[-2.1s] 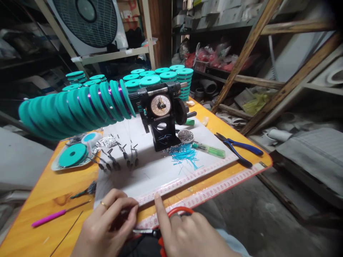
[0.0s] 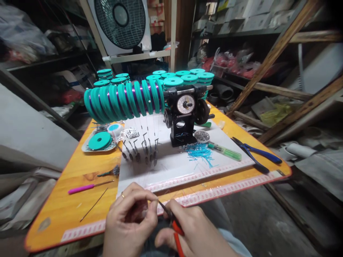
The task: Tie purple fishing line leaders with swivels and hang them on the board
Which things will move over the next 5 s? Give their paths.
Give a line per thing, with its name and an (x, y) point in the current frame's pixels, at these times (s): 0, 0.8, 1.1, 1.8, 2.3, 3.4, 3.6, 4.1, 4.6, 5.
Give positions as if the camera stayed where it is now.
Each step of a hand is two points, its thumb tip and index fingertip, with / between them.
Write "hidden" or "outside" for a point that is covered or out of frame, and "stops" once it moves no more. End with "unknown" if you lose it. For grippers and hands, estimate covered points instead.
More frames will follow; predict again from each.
red-handled scissors: (175, 224) (180, 217) (182, 214) (199, 205) (200, 216) (182, 217) (182, 217) (182, 218) (178, 228) (176, 227)
left hand: (153, 200)/(155, 205) (156, 197)/(161, 198) (159, 194)/(164, 197) (167, 195)/(173, 192) (163, 186)/(166, 188) (154, 192)/(157, 190) (153, 192)/(157, 191) (153, 190)/(156, 191) (151, 200)/(156, 202) (152, 204)/(158, 207)

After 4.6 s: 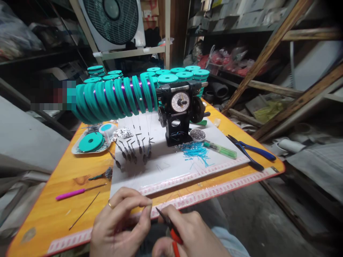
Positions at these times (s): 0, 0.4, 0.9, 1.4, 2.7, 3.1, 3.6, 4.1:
red-handled scissors: (173, 231) (171, 230) (173, 231) (175, 219) (183, 215) (177, 218) stops
left hand: (144, 204)/(149, 207) (145, 209)/(151, 213) (146, 209)/(153, 211) (154, 198)/(161, 200) (160, 186)/(163, 188) (158, 190)/(160, 191) (148, 194)/(150, 193) (148, 192)/(150, 195)
right hand: (153, 248)/(158, 226) (149, 250)/(155, 229) (146, 247)/(159, 236) (166, 231)/(147, 220) (192, 219)/(168, 186) (186, 230)/(168, 183) (181, 227)/(169, 184) (187, 230)/(171, 185)

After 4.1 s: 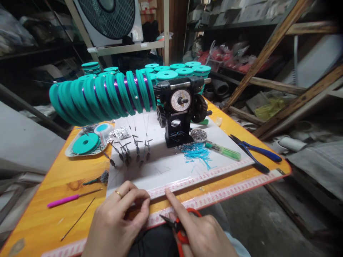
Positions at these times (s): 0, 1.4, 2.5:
red-handled scissors: (179, 226) (173, 242) (162, 199)
left hand: (146, 198)/(148, 202) (145, 220)/(151, 228) (103, 203)/(95, 172)
right hand: (188, 238)/(171, 190) outside/(156, 247) (169, 192)/(153, 180)

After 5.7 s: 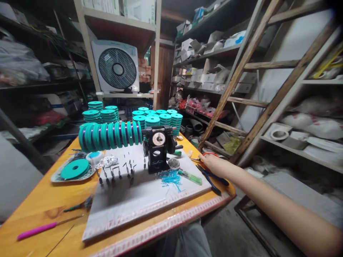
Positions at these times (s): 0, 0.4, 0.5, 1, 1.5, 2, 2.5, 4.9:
red-handled scissors: (207, 156) (204, 159) (203, 160) (198, 165) stops
purple fishing line with sinker: hidden hidden hidden (142, 166) (140, 178) (138, 193) (136, 210) (134, 198)
right hand: (202, 167)/(201, 162) (196, 161)/(194, 156) (193, 159)/(192, 153) (166, 136)/(159, 132) (119, 127)/(122, 124) (115, 121)/(120, 125) (140, 184)/(135, 184) (170, 204)/(164, 195)

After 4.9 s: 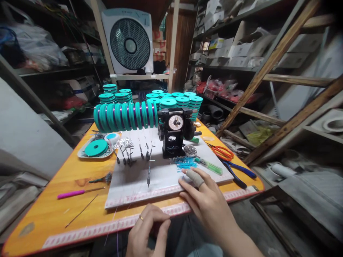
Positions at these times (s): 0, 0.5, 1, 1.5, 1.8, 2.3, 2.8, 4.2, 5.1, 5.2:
purple fishing line with sinker: (148, 179) (161, 178) (160, 179) (158, 177) (153, 178) (154, 178) (156, 181) (147, 182) (148, 181) (153, 181)
small swivel with blue sleeve: hidden (176, 206) (176, 210) (170, 210) (170, 210) (169, 211) (169, 213) (170, 221) stops
left hand: (165, 217)/(168, 226) (177, 208)/(175, 205) (176, 213)/(176, 219) (171, 212)/(171, 218) (171, 218)/(174, 220) (168, 217)/(170, 224) (168, 215)/(168, 215) (163, 222)/(170, 229) (165, 223)/(171, 221) (165, 224)/(172, 222)
right hand: (186, 190)/(180, 181) (182, 202)/(180, 201) (179, 212)/(179, 214) (174, 215)/(173, 217) (182, 212)/(176, 214) (178, 217)/(172, 218) (170, 211)/(170, 215) (169, 221)/(171, 223) (171, 220)/(167, 223) (172, 219)/(167, 222)

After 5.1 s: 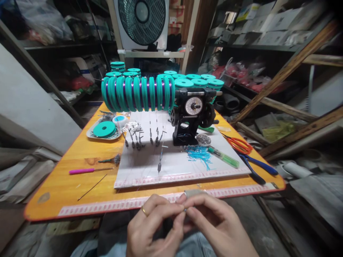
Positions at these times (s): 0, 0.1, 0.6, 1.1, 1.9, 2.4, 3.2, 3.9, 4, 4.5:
purple fishing line with sinker: (160, 166) (165, 167) (165, 166) (164, 167) (162, 167) (160, 167) (158, 160) (165, 152) stops
small swivel with blue sleeve: (185, 209) (185, 209) (188, 209) (186, 207) (179, 206) (179, 206) hidden hidden hidden hidden
left hand: (178, 211)/(185, 211) (178, 212)/(186, 212) (176, 209)/(182, 214) (174, 206)/(180, 213) (171, 206)/(177, 213) (172, 208)/(178, 215) (174, 209)/(184, 202) (178, 196)/(189, 192) (177, 193)/(182, 184) (177, 197)/(186, 200)
right hand: (185, 209)/(180, 211) (185, 209)/(180, 211) (183, 210)/(181, 206) (182, 208)/(181, 206) (179, 202)/(175, 204) (179, 201)/(176, 205) (182, 200)/(180, 210) (187, 193)/(185, 198) stops

